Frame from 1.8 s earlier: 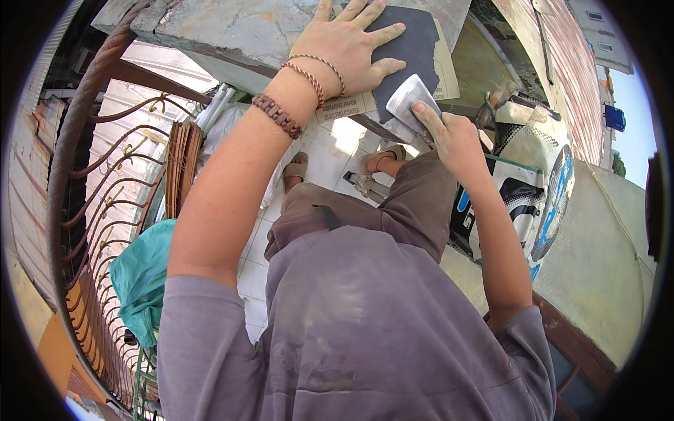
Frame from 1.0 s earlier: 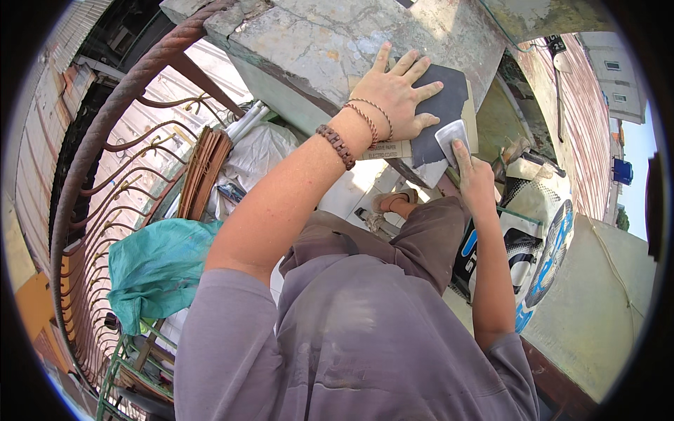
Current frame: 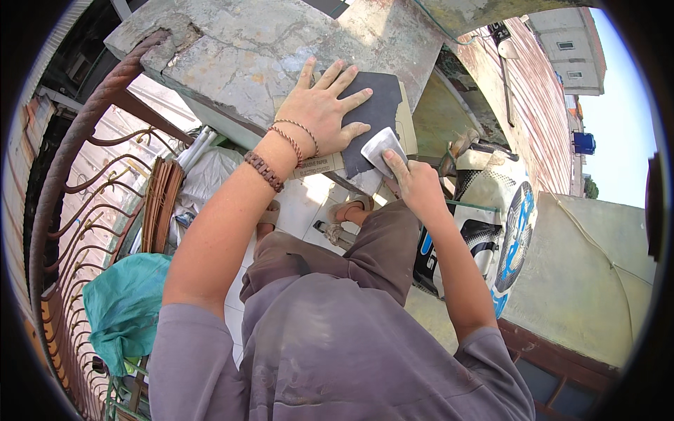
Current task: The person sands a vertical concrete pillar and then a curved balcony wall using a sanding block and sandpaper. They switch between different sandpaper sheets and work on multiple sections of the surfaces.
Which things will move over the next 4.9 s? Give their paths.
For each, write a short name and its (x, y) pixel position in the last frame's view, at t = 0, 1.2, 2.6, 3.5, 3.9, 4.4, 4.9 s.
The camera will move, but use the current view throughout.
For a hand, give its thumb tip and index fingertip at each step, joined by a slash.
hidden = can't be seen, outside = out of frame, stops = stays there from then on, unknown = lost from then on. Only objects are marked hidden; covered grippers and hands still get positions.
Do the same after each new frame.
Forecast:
metal putty knife: (384, 153) (383, 145) (384, 141) (371, 153) (355, 170) (355, 168) (372, 152)
left hand: (365, 125)/(368, 88) (351, 125)/(358, 88) unknown
right hand: (384, 157)/(403, 188) (383, 147)/(393, 188) (383, 148)/(393, 182) (376, 154)/(388, 188) (358, 172)/(378, 198) (358, 170)/(381, 197) (375, 159)/(392, 189)

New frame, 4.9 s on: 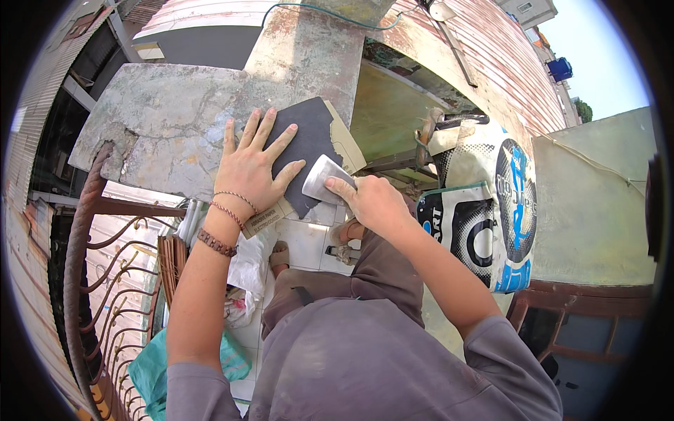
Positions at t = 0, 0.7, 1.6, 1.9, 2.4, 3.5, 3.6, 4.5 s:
metal putty knife: (327, 180) (326, 185) (348, 172) (320, 193) (323, 195) (326, 196) (327, 191) (319, 187)
right hand: (329, 187)/(363, 207) (329, 188)/(361, 209) (361, 196)/(362, 173) (337, 198)/(340, 172) (340, 201)/(342, 175) (342, 192)/(346, 169) (344, 190)/(349, 168) (335, 196)/(340, 174)

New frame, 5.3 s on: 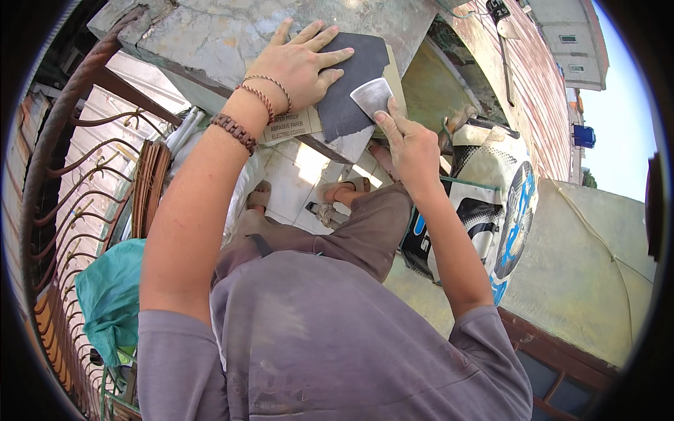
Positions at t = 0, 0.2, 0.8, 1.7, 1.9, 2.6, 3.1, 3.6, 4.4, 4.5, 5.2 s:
metal putty knife: (375, 100) (367, 101) (347, 140) (364, 136) (373, 123) (364, 130) (418, 133) (395, 201) (389, 209) (384, 208) (383, 245)
right hand: (370, 132)/(379, 113) (368, 130)/(374, 115) (364, 146)/(370, 127) (374, 152)/(384, 133) (380, 141)/(389, 126) (374, 147)/(381, 130) (421, 147)/(421, 138) (408, 214)/(384, 204) (414, 218)/(379, 239) (410, 218)/(376, 239) (384, 258)/(392, 241)

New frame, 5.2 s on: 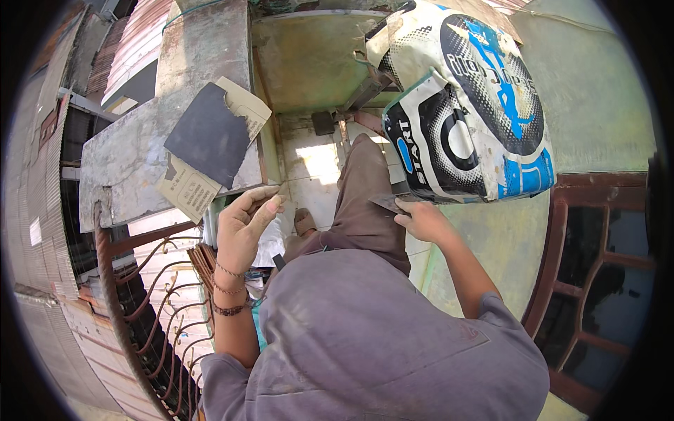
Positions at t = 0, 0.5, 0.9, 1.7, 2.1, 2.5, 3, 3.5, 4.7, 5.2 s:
metal putty knife: (388, 203) (372, 187) (277, 191) (274, 196) (283, 190) (274, 208) (279, 206) (289, 205) (364, 204) (426, 212)
dark gray and tan sandpaper sheets: (211, 137) (211, 137) (211, 137) (211, 137) (211, 137) (211, 137) (211, 137) (211, 137) (183, 129) (359, 192)
left hand: (277, 199)/(279, 191) (266, 196)/(258, 201) (272, 189)/(256, 168) (280, 201)/(258, 179) (282, 214)/(248, 187) (285, 228)/(239, 193) (288, 229)/(247, 191) (295, 226)/(262, 187) (155, 190)/(147, 170) (322, 236)/(328, 214)
right hand: (395, 215)/(395, 193) (382, 192)/(389, 211) (297, 196)/(321, 196) (302, 202)/(317, 199) (304, 202)/(316, 199) (298, 229)/(285, 205) (305, 227)/(298, 205) (315, 222)/(315, 212) (373, 224)/(375, 223) (399, 230)/(385, 226)

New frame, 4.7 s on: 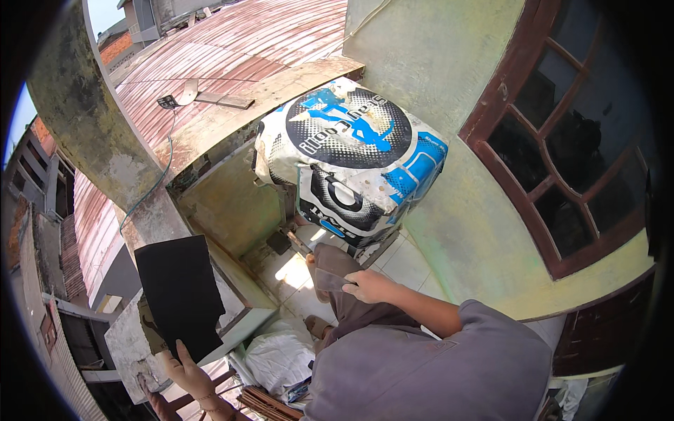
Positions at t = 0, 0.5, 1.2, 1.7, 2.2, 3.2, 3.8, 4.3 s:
metal putty knife: (331, 281) (367, 255) (462, 191) (416, 94) (401, 104) hidden hidden hidden
dark gray and tan sandpaper sheets: (179, 297) (311, 276) (393, 210) (374, 118) (382, 120) hidden hidden hidden
left hand: (181, 343)/(169, 333) (305, 318)/(299, 302) (399, 279)/(411, 248) (388, 244)/(368, 214) (439, 225)/(423, 196) (300, 260)/(296, 260) (291, 249)/(289, 253) (293, 252)/(292, 254)
right hand: (346, 289)/(349, 288) (352, 281)/(349, 285) (431, 218)/(426, 211) (393, 114)/(398, 113) (397, 115)/(399, 119) (404, 161)/(406, 162) (393, 177)/(397, 178) (379, 171)/(382, 172)

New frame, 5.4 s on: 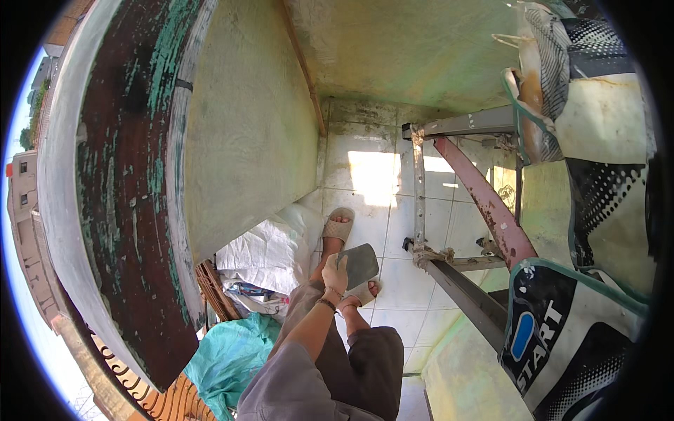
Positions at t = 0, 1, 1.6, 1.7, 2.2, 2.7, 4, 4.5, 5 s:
metal putty knife: hidden outside outside outside (287, 385) outside outside outside outside
dark gray and tan sandpaper sheets: hidden outside outside (452, 405) (443, 347) outside outside outside outside
small dark square sanding pad: (358, 265) (410, 390) hidden hidden hidden hidden hidden hidden hidden
left hand: (343, 256)/(337, 254) (425, 364)/(425, 360) outside (449, 407)/(453, 399) (436, 351)/(447, 339) outside outside outside outside

